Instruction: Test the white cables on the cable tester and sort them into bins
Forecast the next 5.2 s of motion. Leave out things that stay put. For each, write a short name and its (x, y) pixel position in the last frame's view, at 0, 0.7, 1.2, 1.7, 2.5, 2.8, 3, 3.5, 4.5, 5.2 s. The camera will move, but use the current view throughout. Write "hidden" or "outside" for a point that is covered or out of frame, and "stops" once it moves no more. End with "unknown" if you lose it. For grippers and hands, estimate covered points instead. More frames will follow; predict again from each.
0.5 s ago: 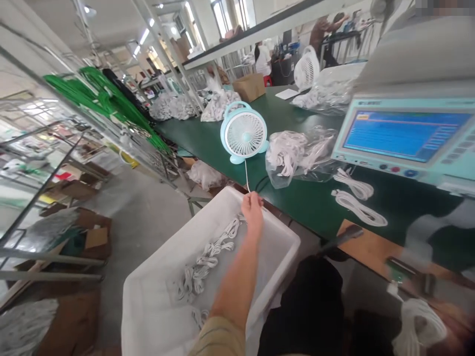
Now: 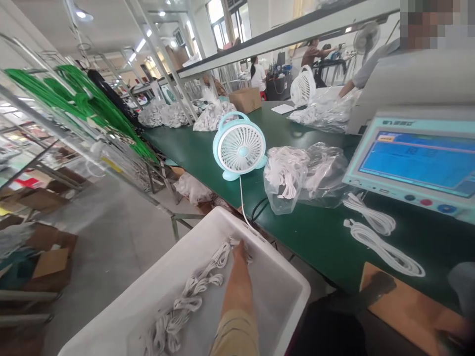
bunch of coiled white cables: (245, 293) (285, 314) outside outside outside outside outside outside outside outside

